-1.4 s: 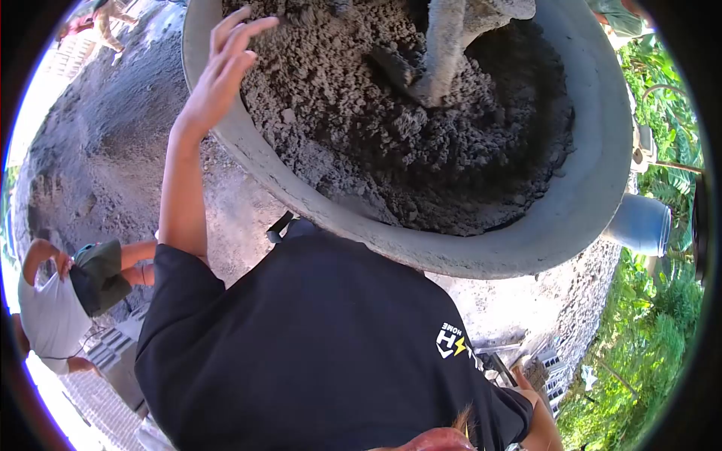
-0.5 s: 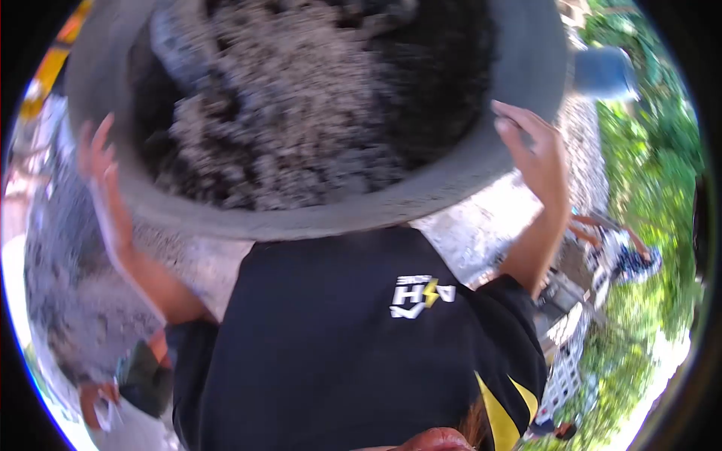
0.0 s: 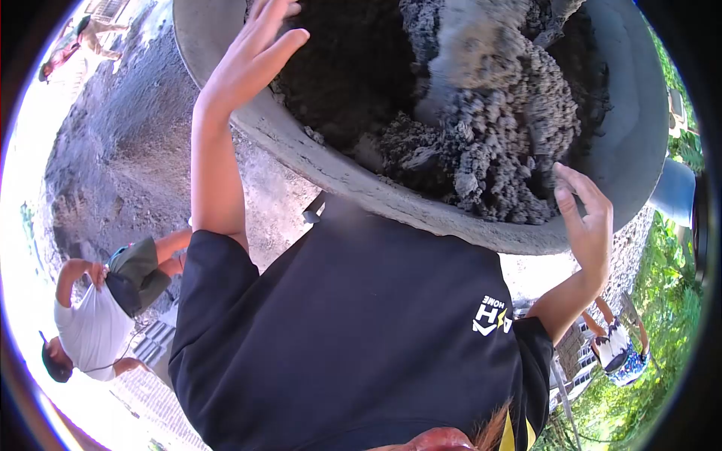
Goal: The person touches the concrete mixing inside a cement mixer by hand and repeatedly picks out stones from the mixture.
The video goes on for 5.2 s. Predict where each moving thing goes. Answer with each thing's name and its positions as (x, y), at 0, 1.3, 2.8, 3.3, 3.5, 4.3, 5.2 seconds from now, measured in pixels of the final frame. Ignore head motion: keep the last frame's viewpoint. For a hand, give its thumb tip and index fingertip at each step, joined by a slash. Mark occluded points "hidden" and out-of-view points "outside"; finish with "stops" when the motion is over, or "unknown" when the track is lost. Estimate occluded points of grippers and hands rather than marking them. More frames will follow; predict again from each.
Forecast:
large grey cement-coated stone: hidden hidden hidden hidden (543, 121) (527, 144) (550, 125)
left hand: (308, 28)/outside (344, 30)/(341, 24) (341, 42)/(346, 40) (337, 35)/(342, 30) (324, 28)/(324, 24) outside outside
right hand: (559, 188)/(559, 167) (510, 141)/(515, 133) (519, 138)/(532, 134) (519, 135)/(528, 131) (539, 114)/(542, 119) (527, 151)/(530, 128) (546, 125)/(556, 105)

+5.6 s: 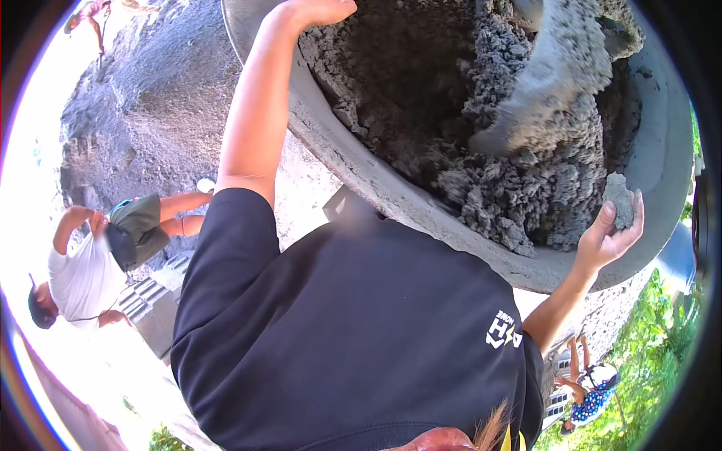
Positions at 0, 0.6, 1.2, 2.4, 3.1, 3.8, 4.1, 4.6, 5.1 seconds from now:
large grey cement-coated stone: (617, 201) (604, 189) (602, 186) (585, 171) (471, 212) (487, 213) (467, 214) (533, 246) hidden
left hand: (345, 14)/(342, 17) (375, 30)/(379, 28) (375, 30)/(380, 29) (472, 40)/(459, 27) (462, 181)/(439, 191) (465, 181)/(446, 183) (430, 173)/(414, 181) (409, 345)/(516, 284) outside
right hand: (611, 200)/(635, 193) (600, 188)/(620, 177) (597, 186)/(614, 175) (581, 174)/(594, 160) (473, 221)/(474, 204) (490, 223)/(492, 197) (468, 231)/(467, 202) (587, 233)/(562, 204) unknown

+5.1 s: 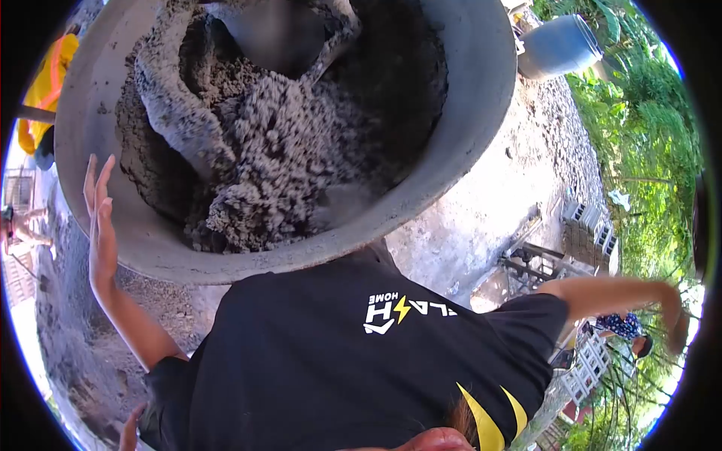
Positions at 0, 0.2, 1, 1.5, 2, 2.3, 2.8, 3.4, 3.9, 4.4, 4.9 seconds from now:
left hand: (101, 197)/(102, 159) (131, 185)/(129, 146) (160, 182)/(165, 157) (172, 179)/(170, 165) (173, 161)/(159, 176) (178, 166)/(177, 166) (180, 181)/(180, 165) (173, 176)/(165, 165) (160, 179)/(157, 162) (105, 172)/(90, 162) (82, 176)/(73, 173)
right hand: (683, 214)/(681, 208) (666, 191)/(667, 195) (332, 116)/(314, 97) (337, 110)/(330, 96) unknown

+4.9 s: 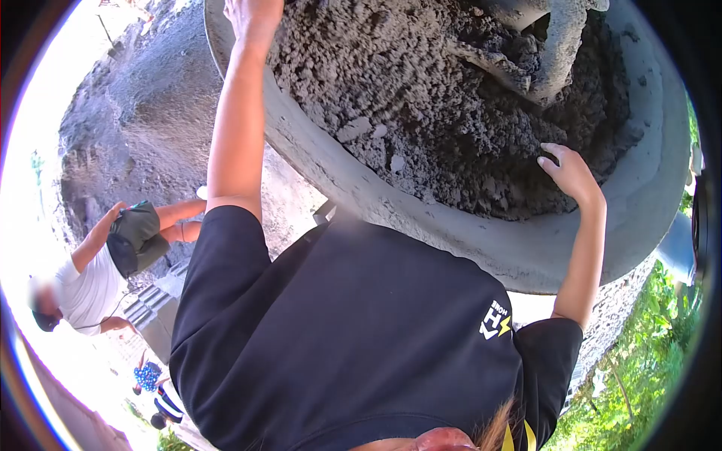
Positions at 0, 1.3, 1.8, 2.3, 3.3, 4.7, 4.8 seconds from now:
rounded grey cement-coated stone: hidden hidden hidden hidden (431, 153) (537, 185) (537, 186)
left hand: outside (328, 37)/(330, 28) (350, 44)/(349, 42) (348, 49)/(353, 46) (349, 55)/(354, 53) (326, 37)/(322, 28) (324, 32)/(315, 25)
right hand: (544, 160)/(546, 146) (521, 225)/(516, 190) (510, 175)/(512, 160) (418, 119)/(415, 112) (431, 174)/(429, 167) (533, 193)/(536, 173) (533, 193)/(536, 173)

